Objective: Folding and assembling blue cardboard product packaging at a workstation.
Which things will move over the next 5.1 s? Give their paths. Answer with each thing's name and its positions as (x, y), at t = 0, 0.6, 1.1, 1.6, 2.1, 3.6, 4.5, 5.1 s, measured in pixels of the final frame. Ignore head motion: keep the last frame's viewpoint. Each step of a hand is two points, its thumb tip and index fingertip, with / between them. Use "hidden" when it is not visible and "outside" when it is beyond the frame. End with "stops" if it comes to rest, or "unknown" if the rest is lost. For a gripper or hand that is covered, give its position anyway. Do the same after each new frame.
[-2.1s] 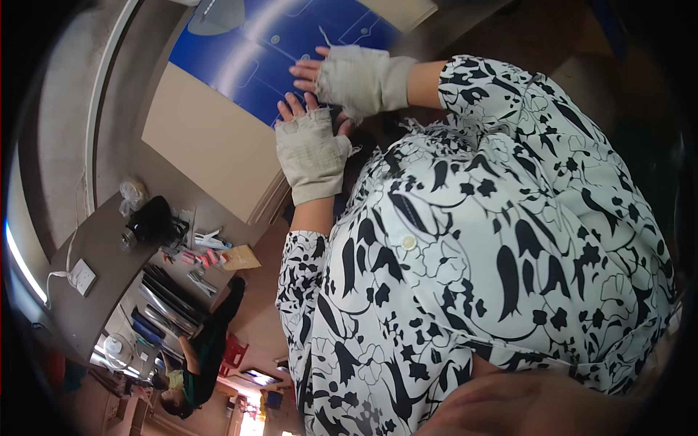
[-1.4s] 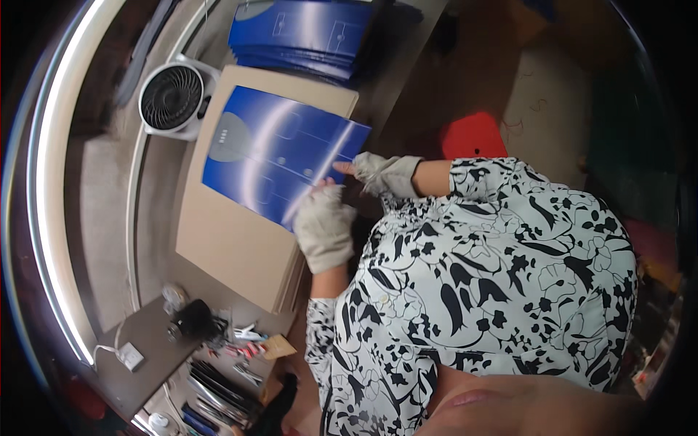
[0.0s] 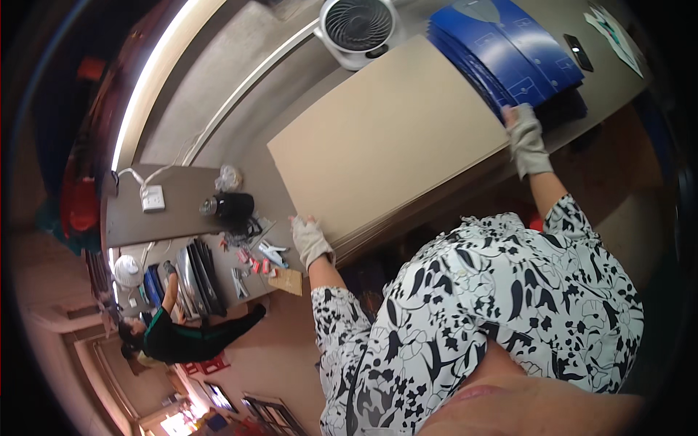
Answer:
blue jacket-print cardboard sheet with tan back: (387, 147) (395, 147) (401, 144) (420, 128) (421, 133) (424, 132) (429, 146) (424, 171)
left hand: (307, 216)/(293, 216) (303, 177)/(308, 180) (401, 146)/(376, 123) (393, 139)/(377, 119) unknown
right hand: (502, 107)/(512, 116) (427, 166)/(426, 135) (425, 163)/(421, 132) (403, 167)/(416, 157) (416, 163)/(426, 158) (408, 170)/(410, 161) (421, 216)/(408, 183) (416, 233)/(403, 196)

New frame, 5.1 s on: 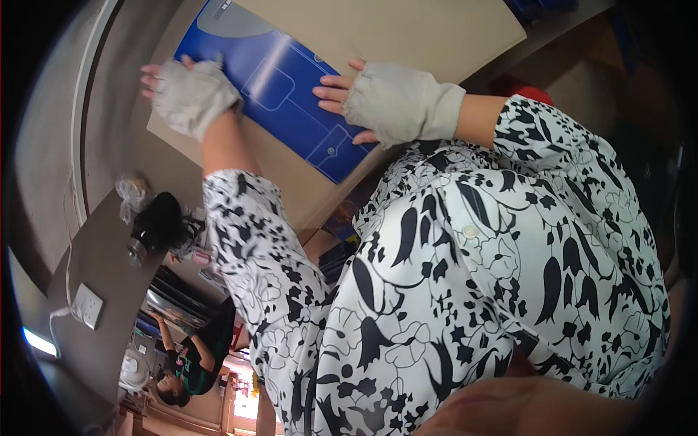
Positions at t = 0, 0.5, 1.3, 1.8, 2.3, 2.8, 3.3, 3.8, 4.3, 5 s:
blue jacket-print cardboard sheet with tan back: (338, 60) (293, 19) (289, 26) (299, 32) (271, 51) (264, 54) (271, 56) (270, 60) (268, 52) (330, 66)
left hand: (192, 52)/(148, 66) (279, 136)/(253, 134) (237, 105)/(207, 115) (241, 88)/(211, 90) (244, 84)/(218, 85) (252, 80)/(221, 81) (267, 62)/(223, 61) (269, 65)/(236, 54) (305, 70)/(280, 49) (373, 100)/(336, 67)
right hand: (357, 141)/(323, 102) (315, 97)/(281, 65) outside outside (309, 57)/outside (324, 82)/(287, 45) (334, 83)/(297, 52) (334, 86)/(299, 55) (335, 90)/(302, 55) outside

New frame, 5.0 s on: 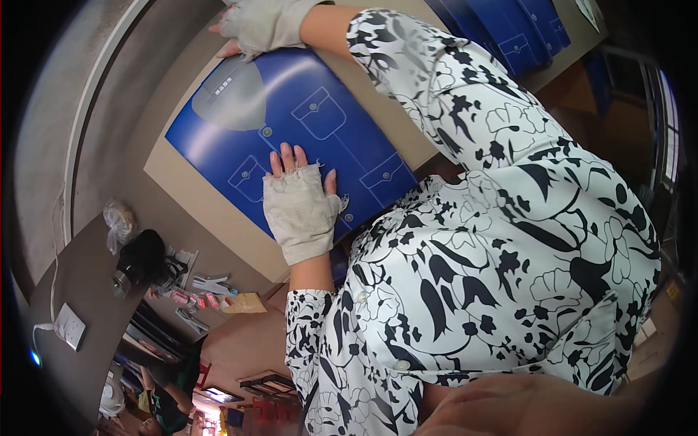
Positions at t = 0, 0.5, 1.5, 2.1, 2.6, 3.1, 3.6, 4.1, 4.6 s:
blue jacket-print cardboard sheet with tan back: (289, 147) (269, 142) (317, 110) (279, 125) (242, 146) (248, 111) outside outside (390, 42)
blue jacket-print cardboard sheet with tan back: (365, 98) (365, 98) (365, 98) (365, 98) (365, 98) (365, 98) (365, 98) (365, 98) (242, 136)
left hand: (327, 175)/(296, 148) (290, 169)/(264, 148) (338, 185)/(310, 153) (304, 182)/(274, 155) (307, 226)/(278, 180) (298, 202)/(289, 176) (270, 167)/(247, 151) (195, 236)/(184, 238) (188, 243)/(176, 240)
right hand: (224, 52)/(223, 21) (289, 168)/(256, 132) (251, 56)/(228, 28) (237, 109)/(207, 74) (341, 219)/(321, 190) (298, 163)/(318, 177) (424, 0)/(427, 17) (433, 4)/(431, 20) (267, 147)/(258, 117)

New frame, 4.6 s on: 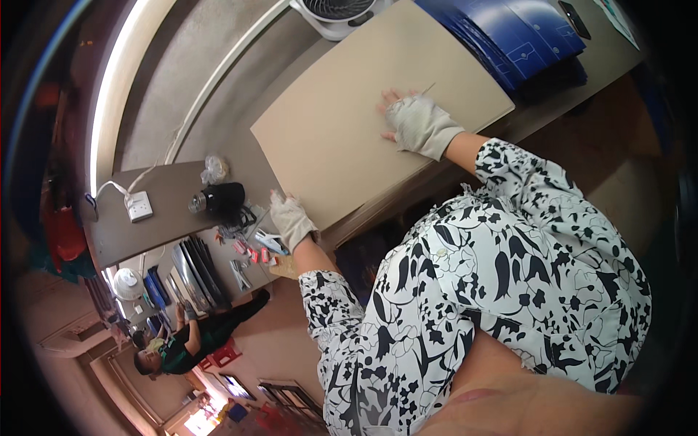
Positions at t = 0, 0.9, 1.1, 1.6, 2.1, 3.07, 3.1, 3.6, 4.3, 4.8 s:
blue jacket-print cardboard sheet with tan back: (371, 118) (372, 126) (384, 119) (396, 114) (398, 116) (412, 131) (412, 133) (409, 120) (407, 99) (383, 115)
left hand: (285, 194)/(274, 189) (358, 128)/(326, 106) (365, 126)/(334, 104) (372, 158)/(341, 141) (376, 161)/(339, 141) (288, 76)/(256, 75) (286, 73)/(253, 70) (370, 189)/(341, 173) (333, 154)/(297, 157) (328, 140)/(305, 137)
right hand: (388, 133)/(384, 105) (368, 141)/(385, 136) (379, 133)/(386, 129) (376, 138)/(379, 132) (377, 141)/(379, 135) unknown

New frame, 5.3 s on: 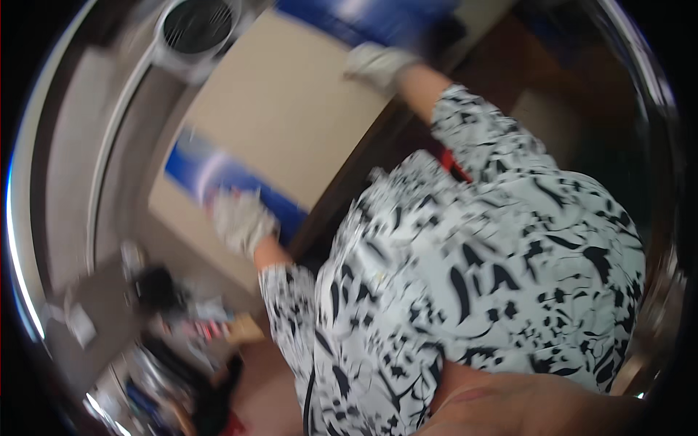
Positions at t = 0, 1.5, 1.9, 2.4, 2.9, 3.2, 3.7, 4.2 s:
blue jacket-print cardboard sheet with tan back: (270, 133) (248, 183) (248, 177) (248, 183) (244, 184) (243, 187) (275, 187) (289, 188)
left hand: (239, 191)/(226, 194) (240, 216)/(215, 217) (237, 204)/(212, 204) (236, 207)/(211, 208) (255, 195)/(220, 183) (261, 200)/(236, 184) (294, 206)/(264, 191) (299, 204)/(269, 189)
right hand: (353, 77)/(347, 75) (291, 175)/(261, 140) (276, 187)/(251, 141) unknown

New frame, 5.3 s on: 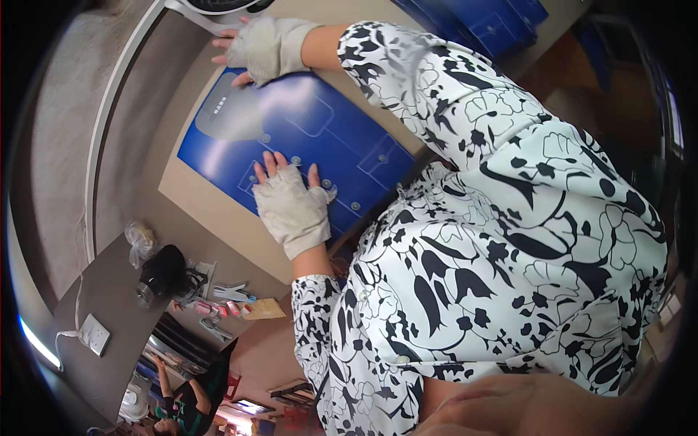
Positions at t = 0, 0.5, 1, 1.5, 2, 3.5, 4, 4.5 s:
blue jacket-print cardboard sheet with tan back: (292, 153) (261, 163) (293, 93) outside (394, 32) stops
blue jacket-print cardboard sheet with tan back: (224, 218) (224, 218) (224, 218) (224, 218) (248, 155) (269, 125) (263, 131) (271, 131)
left hand: (311, 168)/(277, 153) (318, 203)/(292, 173) (349, 151)/(336, 115) (248, 211)/(219, 212) (223, 234)/(212, 237) (261, 170)/(226, 170) (269, 173)/(229, 176) (220, 157)/(191, 163)
right hand: (241, 84)/(219, 59) (373, 193)/(348, 166) (341, 58)/(347, 62) outside (309, 73)/(316, 48) (273, 149)/(274, 140) (273, 162)/(267, 141) (307, 193)/(279, 167)

